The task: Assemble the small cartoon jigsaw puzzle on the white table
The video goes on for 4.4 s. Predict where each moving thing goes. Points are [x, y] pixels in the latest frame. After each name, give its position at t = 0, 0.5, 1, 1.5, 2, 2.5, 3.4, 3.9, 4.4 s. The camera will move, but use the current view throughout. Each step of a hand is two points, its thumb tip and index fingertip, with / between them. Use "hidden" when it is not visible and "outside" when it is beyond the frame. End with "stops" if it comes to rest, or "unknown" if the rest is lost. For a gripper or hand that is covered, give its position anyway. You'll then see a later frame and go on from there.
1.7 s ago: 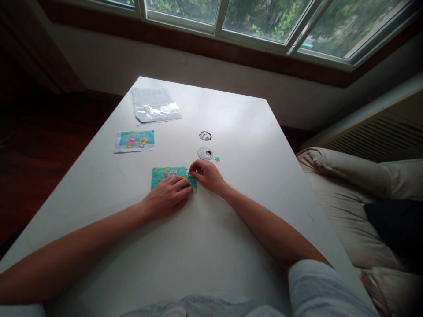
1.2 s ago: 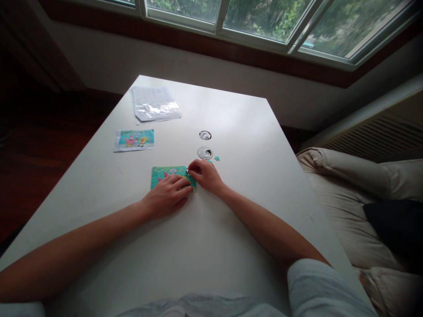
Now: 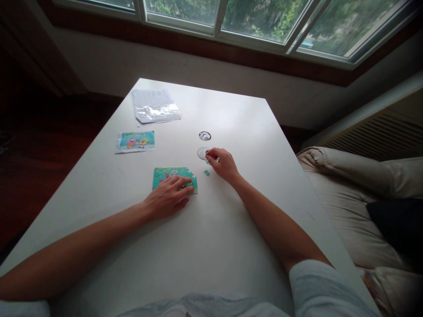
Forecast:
small teal puzzle piece: [207, 173] [207, 173] [207, 173] [207, 172] [201, 173] [192, 175] [194, 176] hidden hidden
right hand: [208, 157]/[207, 158] [216, 163]/[208, 162] [214, 165]/[208, 163] [210, 173]/[206, 171] [203, 172]/[203, 172] [194, 172]/[190, 171] [193, 172]/[194, 173] [211, 163]/[205, 162] [210, 164]/[205, 162]

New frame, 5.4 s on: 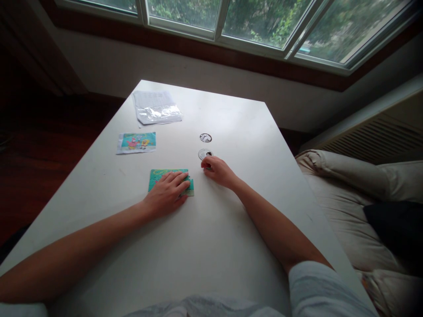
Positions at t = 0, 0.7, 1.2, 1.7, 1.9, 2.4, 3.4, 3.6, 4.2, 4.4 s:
small teal puzzle piece: [204, 168] [194, 173] [190, 175] [189, 175] hidden hidden hidden hidden hidden hidden
small teal puzzle piece: [218, 160] [218, 160] [218, 160] [218, 160] [218, 160] [218, 160] [198, 172] [193, 176] [192, 178] hidden
left hand: [186, 194]/[190, 186] [186, 193]/[191, 186] [186, 193]/[191, 186] [187, 193]/[191, 186] [187, 193]/[192, 185] [188, 196]/[193, 181] [190, 200]/[196, 187] stops
right hand: [207, 170]/[203, 168] [194, 173]/[194, 170] [194, 176]/[190, 174] [192, 174]/[191, 173] [192, 174]/[192, 173] [219, 155]/[218, 156] [200, 171]/[201, 171] [195, 176]/[195, 176] stops

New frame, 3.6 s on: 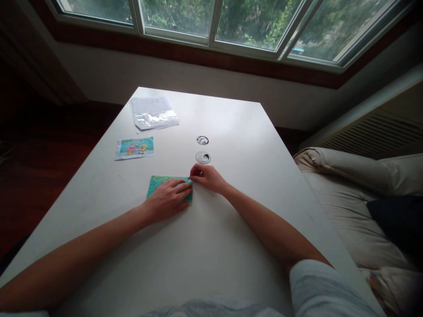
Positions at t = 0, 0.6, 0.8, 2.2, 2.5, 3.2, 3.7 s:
green cartoon jigsaw puzzle: [170, 189] [170, 189] [170, 189] [172, 189] [167, 193] [217, 192] [251, 177]
left hand: [188, 204]/[195, 192] [187, 203]/[194, 194] [188, 203]/[194, 194] [173, 180]/[175, 166] [160, 177]/[156, 165] unknown
right hand: [192, 178]/[192, 178] [192, 179]/[192, 179] [191, 179]/[191, 179] [171, 200]/[174, 175] [173, 208]/[177, 182] [227, 201]/[226, 182] [261, 179]/[257, 175]

